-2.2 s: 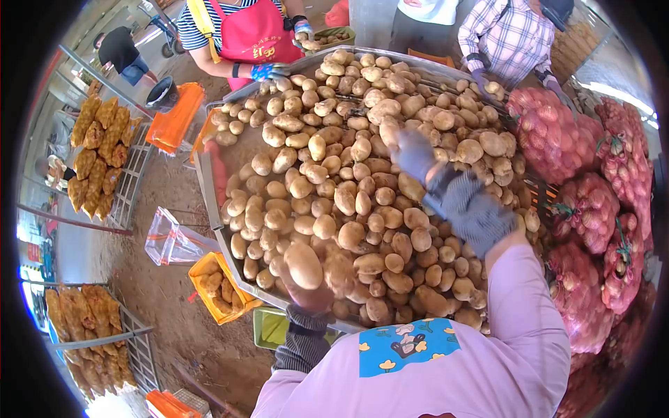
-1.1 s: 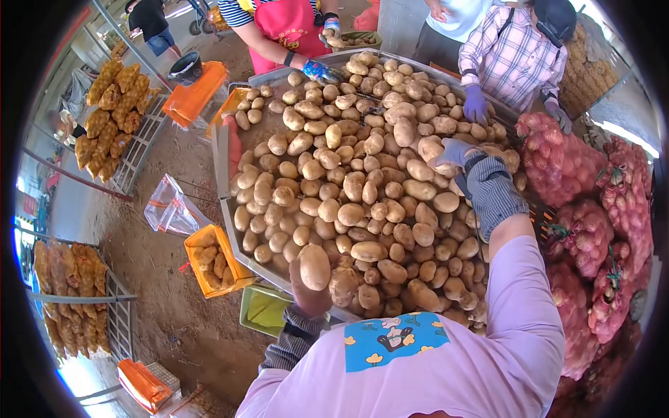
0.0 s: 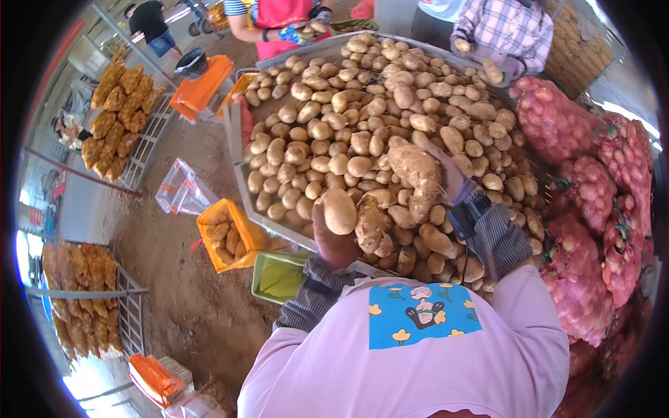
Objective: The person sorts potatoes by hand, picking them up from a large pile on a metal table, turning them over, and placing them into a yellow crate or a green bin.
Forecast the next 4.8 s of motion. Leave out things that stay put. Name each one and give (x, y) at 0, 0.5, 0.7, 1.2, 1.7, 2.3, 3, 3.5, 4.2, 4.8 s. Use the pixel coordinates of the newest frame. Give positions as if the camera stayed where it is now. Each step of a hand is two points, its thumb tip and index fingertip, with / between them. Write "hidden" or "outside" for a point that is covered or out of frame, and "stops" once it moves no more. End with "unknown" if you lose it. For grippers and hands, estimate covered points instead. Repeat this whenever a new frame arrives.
smooth pale oval potato: (339, 211) (254, 259) (222, 265) hidden hidden hidden hidden hidden hidden hidden
rough knobby potato: (372, 227) (279, 257) (242, 262) hidden hidden hidden hidden hidden hidden hidden
very large lumpy potato: (416, 172) (363, 208) (351, 204) (347, 211) (263, 253) (230, 240) (230, 240) (230, 240) hidden hidden
medium tan potato: hidden hidden hidden hidden hidden hidden hidden (394, 153) (342, 178) hidden
left hand: (323, 204)/(350, 191) (237, 265)/(263, 245) (209, 269)/(227, 255) (259, 233)/(260, 227) (239, 262)/(254, 249) (224, 263)/(236, 257) (335, 195)/(327, 179) (368, 166)/(365, 149) (334, 169)/(342, 168) (386, 149)/(388, 146)
right hand: (431, 146)/(409, 147) (374, 210)/(364, 202) (362, 204)/(362, 203) (354, 200)/(357, 206) (330, 213)/(328, 210) (349, 211)/(348, 210) (395, 164)/(401, 152) (389, 150)/(396, 148) (474, 114)/(482, 105) (453, 126)/(440, 114)

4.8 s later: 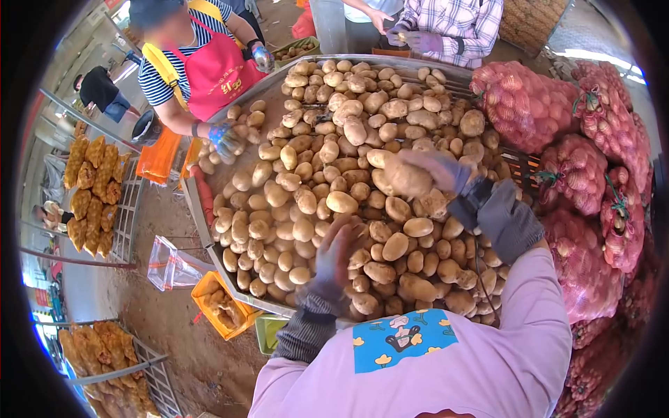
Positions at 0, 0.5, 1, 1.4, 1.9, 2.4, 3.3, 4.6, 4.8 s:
large round rough potato: (408, 176) (326, 254) (315, 250) (326, 256) (308, 285) (278, 328) hidden hidden hidden
large yellowish oval potato: hidden (412, 172) (372, 162) (368, 211) (340, 271) (303, 319) hidden hidden hidden
long brown potato: hidden hidden hidden hidden hidden hidden hidden (417, 235) (393, 282)
left hand: (339, 230)/(344, 216) (326, 255)/(331, 236) (289, 246)/(315, 232) (297, 253)/(327, 238) (297, 297)/(312, 263) (253, 334)/(281, 307) (232, 316)/(241, 317) (335, 287)/(342, 273) (365, 286)/(375, 262)
right hand: (412, 171)/(395, 159) (397, 148)/(400, 145) (363, 163)/(367, 151) (371, 209)/(354, 191) (335, 263)/(335, 253) (315, 317)/(311, 300) (389, 284)/(386, 272) (437, 220)/(419, 219) (410, 260)/(397, 262)

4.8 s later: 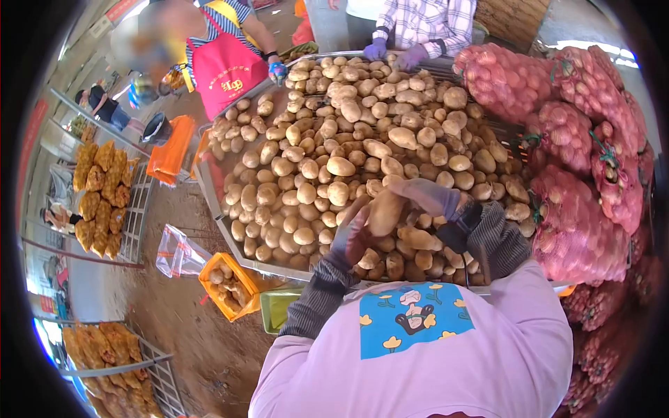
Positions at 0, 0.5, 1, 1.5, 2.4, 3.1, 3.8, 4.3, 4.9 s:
long brown potato: (386, 211) (345, 239) (350, 236) (348, 249) (231, 303) hidden hidden hidden hidden
left hand: (360, 212)/(370, 200) (333, 227)/(355, 229) (338, 226)/(355, 228) (338, 246)/(352, 236) (221, 306)/(227, 302) (278, 250)/(259, 245) (280, 201)/(262, 186) (273, 161)/(256, 153) (307, 188)/(292, 174)
right hand: (397, 183)/(388, 194) (503, 151)/(505, 149) (478, 154)/(483, 147) (423, 183)/(421, 165) (394, 217)/(375, 187) (376, 213)/(379, 188) (335, 203)/(334, 161) (330, 197)/(314, 164) (298, 136)/(293, 120)

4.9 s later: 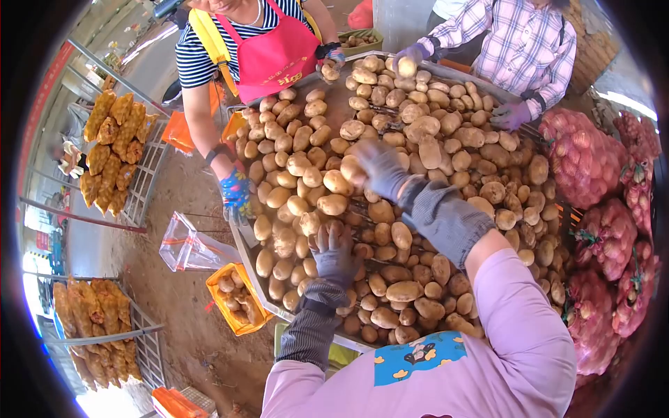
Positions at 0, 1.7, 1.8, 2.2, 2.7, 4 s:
pair of large oblong potatoes: hidden (367, 285) (367, 284) (371, 284) (377, 285) outside
left hand: (362, 249)/(346, 226) (365, 280)/(368, 267) (372, 281)/(370, 267) (387, 283)/(378, 267) (389, 286)/(380, 266) outside/(372, 410)
right hand: (364, 177)/(362, 155) (434, 166)/(442, 154) (434, 164)/(442, 152) (488, 151)/(493, 143) (486, 160)/(499, 155) (417, 414)/(397, 401)

